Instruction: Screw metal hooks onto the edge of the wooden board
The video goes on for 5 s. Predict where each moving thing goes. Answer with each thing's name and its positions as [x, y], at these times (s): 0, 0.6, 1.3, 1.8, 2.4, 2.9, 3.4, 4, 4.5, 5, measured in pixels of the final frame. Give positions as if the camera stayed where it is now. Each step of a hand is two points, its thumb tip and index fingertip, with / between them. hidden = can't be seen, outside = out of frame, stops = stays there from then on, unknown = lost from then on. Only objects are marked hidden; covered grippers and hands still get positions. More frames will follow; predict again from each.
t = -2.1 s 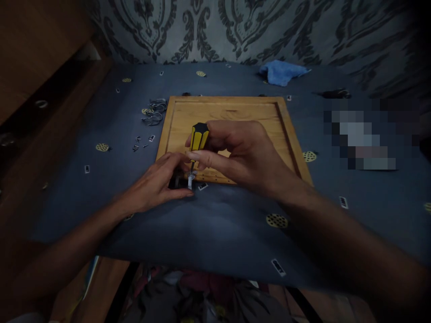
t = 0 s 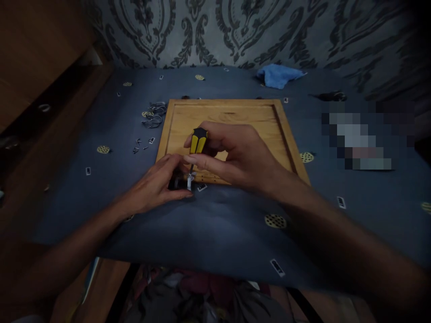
yellow and black screwdriver: [197, 148] [199, 143] [197, 146] [199, 144] [201, 142] [200, 143] [207, 134] [202, 140] [197, 148] [197, 147]
right hand: [181, 157]/[202, 160] [180, 153]/[209, 157] [181, 152]/[213, 158] [184, 146]/[212, 158] [195, 139]/[207, 152] [189, 148]/[210, 156] [190, 140]/[204, 145] [185, 150]/[197, 151] [182, 159]/[199, 159] [177, 157]/[203, 158]

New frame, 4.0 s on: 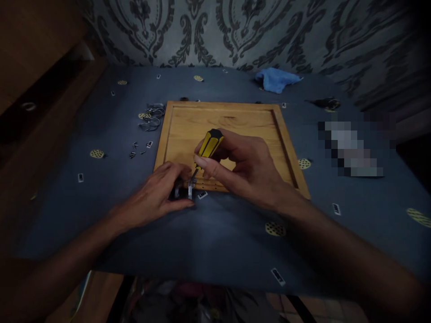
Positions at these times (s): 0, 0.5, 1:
yellow and black screwdriver: [206, 151] [201, 160] [201, 158]
right hand: [188, 162]/[200, 161] [186, 173]/[203, 171] [180, 171]/[206, 169]

